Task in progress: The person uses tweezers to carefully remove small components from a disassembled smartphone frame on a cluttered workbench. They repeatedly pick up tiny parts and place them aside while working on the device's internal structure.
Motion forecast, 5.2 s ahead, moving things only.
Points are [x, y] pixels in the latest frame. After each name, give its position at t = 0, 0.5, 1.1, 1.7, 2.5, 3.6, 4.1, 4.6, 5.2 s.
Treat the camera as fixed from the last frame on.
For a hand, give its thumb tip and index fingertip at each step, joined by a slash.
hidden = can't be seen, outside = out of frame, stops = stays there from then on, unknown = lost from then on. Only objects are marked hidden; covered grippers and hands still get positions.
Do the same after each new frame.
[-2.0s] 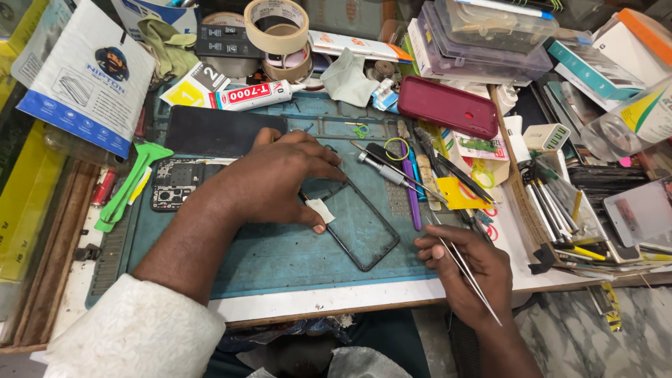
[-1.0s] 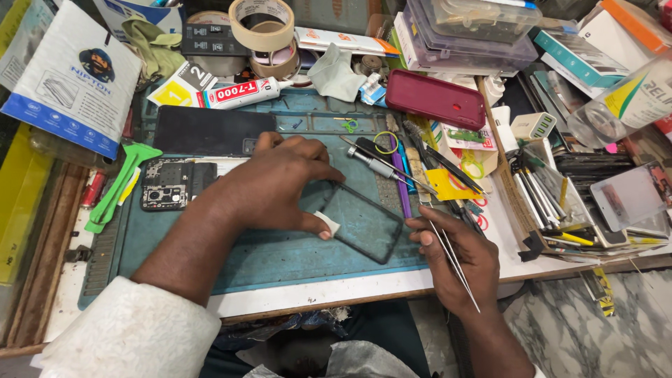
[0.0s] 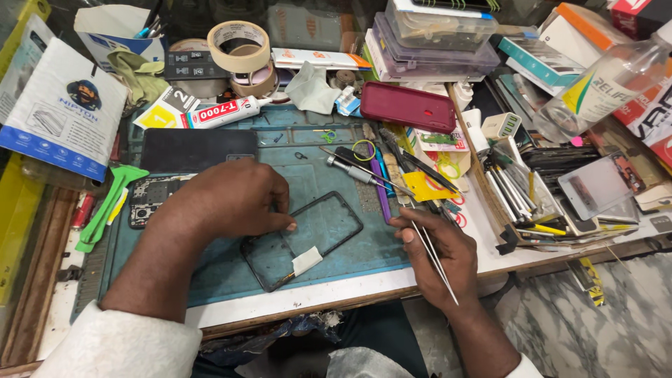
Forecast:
metal tweezers: [433, 257] [427, 256] [409, 249] [407, 250] [393, 258] [402, 258] [408, 252] [405, 256] [399, 250]
left hand: [289, 232]/[275, 218] [280, 215]/[285, 203] [335, 236]/[332, 180] [336, 240]/[321, 193] [334, 244]/[320, 200] [337, 246]/[316, 200] [335, 247]/[319, 200] [336, 247]/[322, 199] [336, 247]/[324, 197]
right hand: [405, 234]/[405, 209] [402, 234]/[409, 215] [378, 235]/[378, 218] [374, 238]/[374, 225] [369, 238]/[368, 225] [372, 238]/[378, 234] [373, 236]/[373, 227] [373, 235]/[377, 233] [370, 233]/[370, 222]

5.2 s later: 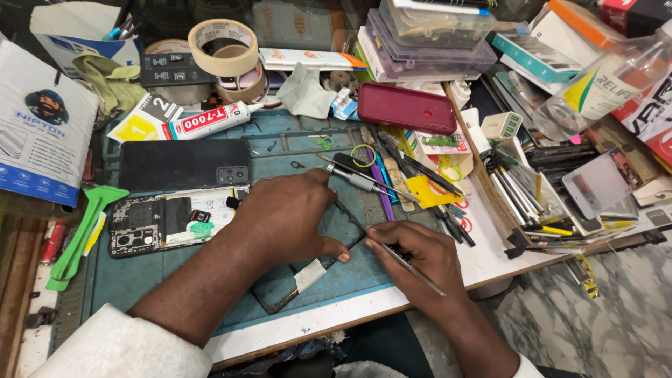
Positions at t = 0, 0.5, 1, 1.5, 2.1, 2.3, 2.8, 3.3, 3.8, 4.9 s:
metal tweezers: [407, 265] [417, 248] [415, 259] [412, 262] [396, 259] [399, 252] [405, 254] [424, 249] [420, 253] [403, 258]
right hand: [375, 248]/[374, 236] [377, 234]/[378, 225] [375, 244]/[380, 240] [374, 243]/[379, 239] [368, 239]/[369, 232] [366, 236]/[368, 228] [373, 235]/[371, 222] [377, 240]/[381, 232] [374, 240]/[382, 238] [367, 238]/[371, 232]

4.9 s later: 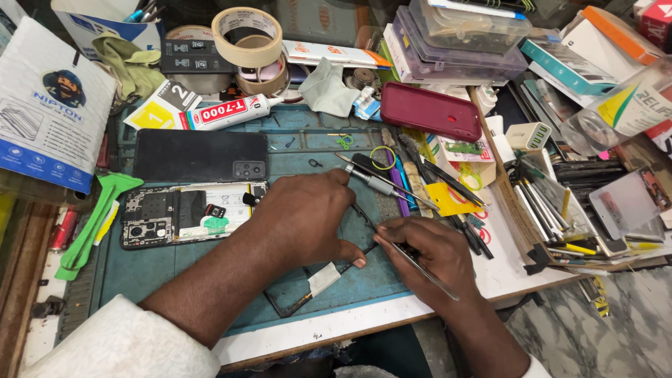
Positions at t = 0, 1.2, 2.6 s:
metal tweezers: [419, 267] [447, 262] [425, 260]
left hand: [356, 273]/[335, 214] [384, 243]/[371, 237] [354, 276]/[336, 214]
right hand: [383, 243]/[387, 237] [410, 257]/[420, 242] [388, 242]/[392, 236]

